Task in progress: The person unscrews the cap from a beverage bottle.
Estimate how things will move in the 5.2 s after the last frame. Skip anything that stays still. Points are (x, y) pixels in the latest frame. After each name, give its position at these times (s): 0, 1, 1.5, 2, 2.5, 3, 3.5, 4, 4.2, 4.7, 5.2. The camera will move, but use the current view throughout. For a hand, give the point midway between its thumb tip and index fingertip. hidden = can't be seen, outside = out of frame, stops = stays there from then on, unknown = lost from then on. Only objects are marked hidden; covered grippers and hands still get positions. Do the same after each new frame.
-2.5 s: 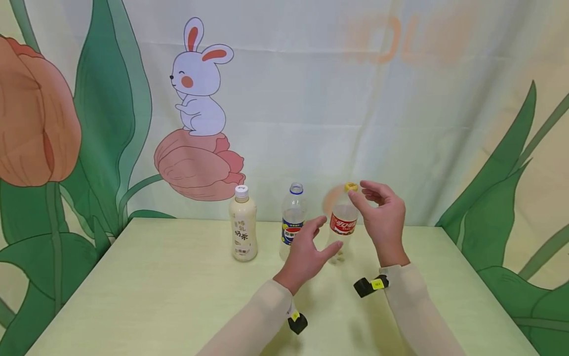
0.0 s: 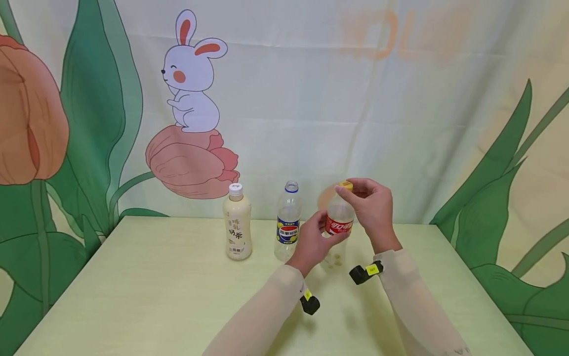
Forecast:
clear Coca-Cola bottle with red label: (338, 226) (304, 253) (296, 260) (291, 264) stops
yellow bottle cap: (346, 186) (313, 208) (304, 214) (300, 216) (298, 215) (298, 214) stops
left hand: (329, 217) (300, 240) (292, 245) (289, 248) stops
right hand: (329, 184) (300, 206) (291, 213) (286, 215) (284, 215) (283, 214) (280, 209) stops

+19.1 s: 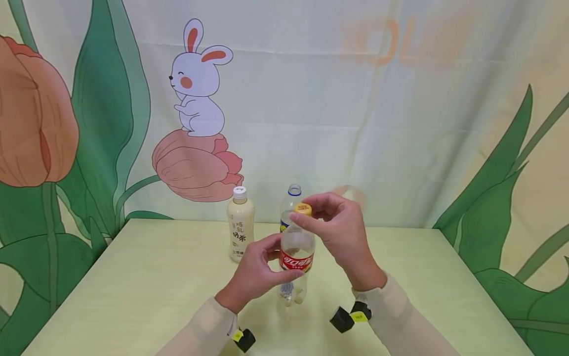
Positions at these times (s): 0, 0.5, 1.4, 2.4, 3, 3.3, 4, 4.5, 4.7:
clear Coca-Cola bottle with red label: (296, 260) (297, 261) (298, 262) (305, 259) (318, 239) (328, 232) (334, 227) stops
yellow bottle cap: (303, 209) (303, 209) (303, 210) (318, 205) (336, 230) (340, 250) (332, 275) (333, 282) (333, 285)
left hand: (293, 244) (293, 245) (294, 245) (301, 243) (314, 226) (319, 222) (327, 217) stops
right hand: (290, 207) (290, 205) (291, 209) (305, 203) (321, 226) (324, 244) (318, 267) (319, 272) (320, 274)

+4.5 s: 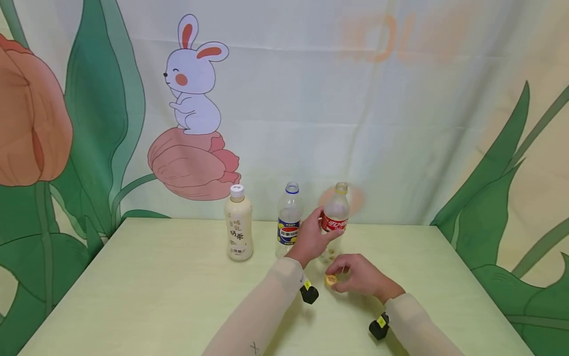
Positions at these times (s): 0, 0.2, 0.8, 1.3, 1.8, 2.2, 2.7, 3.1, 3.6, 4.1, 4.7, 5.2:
left hand: (325, 214) (326, 214) (323, 216) (320, 218) (315, 227) (313, 237) (296, 247) (276, 245) (254, 240) (234, 231) (232, 220) (239, 217)
right hand: (317, 270) (318, 272) (318, 275) (318, 270) (320, 263) (316, 265) (307, 266) (293, 265) (279, 252) (266, 233) (249, 207) (239, 189)

